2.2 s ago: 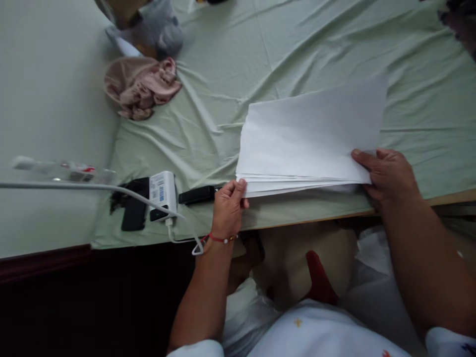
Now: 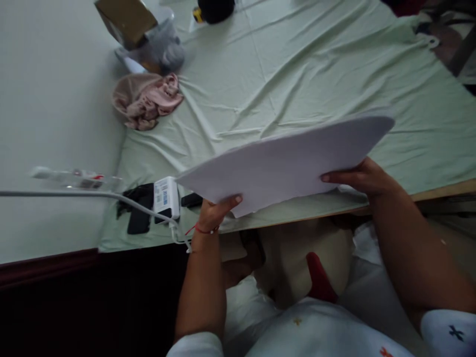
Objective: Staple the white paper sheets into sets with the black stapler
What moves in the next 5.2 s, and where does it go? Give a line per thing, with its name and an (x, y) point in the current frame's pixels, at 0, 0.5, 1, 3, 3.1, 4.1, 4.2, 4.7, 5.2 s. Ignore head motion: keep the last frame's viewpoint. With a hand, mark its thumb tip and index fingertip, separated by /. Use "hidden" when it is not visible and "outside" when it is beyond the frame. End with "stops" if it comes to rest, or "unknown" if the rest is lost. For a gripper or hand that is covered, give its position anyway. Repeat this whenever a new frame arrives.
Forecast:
stack of white paper sheets: (286, 167) (297, 171) (289, 155) (269, 147) (259, 151) (263, 158) (263, 157) (260, 155) (258, 156)
black stapler: (193, 200) (193, 200) (193, 200) (193, 200) (193, 200) (202, 198) stops
left hand: (239, 199)/(227, 181) (243, 203)/(229, 193) (242, 191)/(237, 186) (238, 206)/(239, 216) (235, 205)/(237, 217) (200, 195)/(205, 188) (202, 196)/(207, 187) (204, 197)/(208, 187) (210, 197)/(214, 189)
right hand: (321, 180)/(327, 167) (318, 178)/(330, 172) (315, 168)/(329, 175) (302, 169)/(315, 174) (299, 172)/(310, 175) (290, 173)/(306, 176) (290, 173)/(305, 177) (285, 172)/(300, 175) (285, 169)/(296, 174)

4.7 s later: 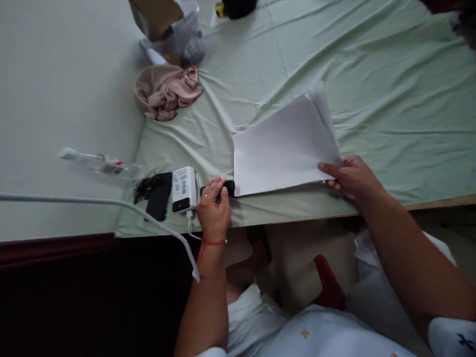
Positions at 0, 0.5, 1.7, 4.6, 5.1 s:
stack of white paper sheets: (284, 149) (282, 150) (328, 148) (326, 146) (335, 139)
black stapler: (220, 189) (221, 190) (236, 181) stops
left hand: (224, 188)/(227, 179) (229, 189)/(233, 181) (281, 176)/(274, 177) unknown
right hand: (311, 167)/(325, 172) (310, 164)/(321, 170) (367, 161)/(371, 160) (362, 156)/(372, 154) (369, 151)/(383, 152)

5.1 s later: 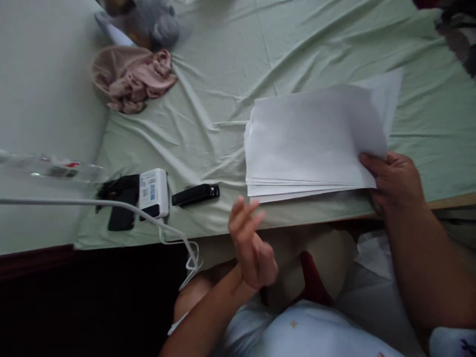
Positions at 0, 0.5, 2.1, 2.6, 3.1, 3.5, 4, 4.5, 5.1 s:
stack of white paper sheets: (316, 142) (310, 149) (298, 157) (308, 180) (286, 156) (288, 155) (286, 149) stops
right hand: (349, 156)/(363, 157) (345, 164)/(357, 162) (336, 169)/(350, 161) (331, 179)/(349, 172) unknown

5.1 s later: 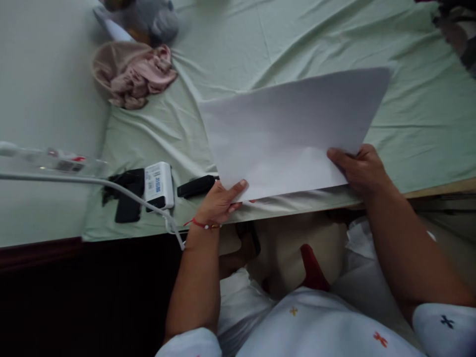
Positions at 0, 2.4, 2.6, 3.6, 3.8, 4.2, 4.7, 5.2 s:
stack of white paper sheets: (289, 137) hidden (305, 136) (272, 137) (271, 142) (274, 137) (274, 138) (289, 112)
left hand: (254, 180)/(248, 182) (178, 161)/(186, 174) (164, 166)/(178, 177) (204, 176)/(212, 174) (205, 177)/(215, 176) (208, 177)/(217, 174) (214, 178)/(222, 177) (203, 159)/(206, 152)

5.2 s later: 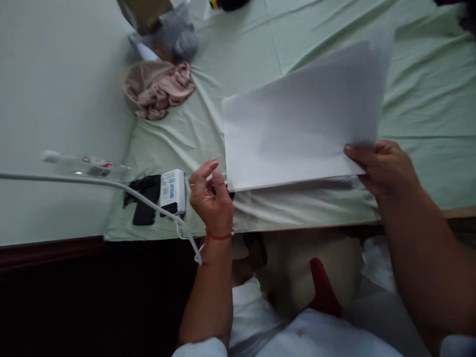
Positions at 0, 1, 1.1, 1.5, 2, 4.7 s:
stack of white paper sheets: (301, 124) (317, 143) (325, 131) (329, 117) (326, 116) (311, 156)
left hand: (215, 170)/(219, 163) (261, 163)/(259, 177) (273, 167)/(266, 172) (266, 157)/(259, 168) (256, 155)/(256, 169) (257, 192)/(240, 177)
right hand: (340, 151)/(352, 151) (364, 145)/(361, 146) (369, 140)/(368, 143) (370, 136)/(370, 138) (370, 137)/(371, 134) (348, 168)/(353, 156)

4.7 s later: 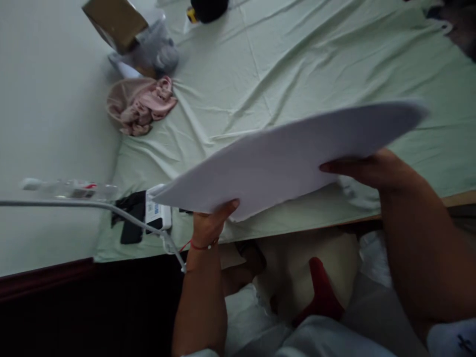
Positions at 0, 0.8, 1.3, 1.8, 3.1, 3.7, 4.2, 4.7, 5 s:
stack of white paper sheets: (286, 161) (299, 172) (287, 149) (277, 143) (263, 161) (266, 157) (275, 164) (271, 173) (275, 165)
left hand: (237, 201)/(221, 188) (245, 199)/(240, 196) (235, 192)/(233, 188) (238, 186)/(229, 173) (244, 194)/(231, 178) (248, 194)/(235, 177) (250, 196)/(237, 177) (243, 203)/(232, 186) (213, 190)/(219, 202)
right hand: (322, 170)/(328, 157) (329, 170)/(340, 155) (320, 166)/(329, 163) (319, 155)/(338, 165) unknown

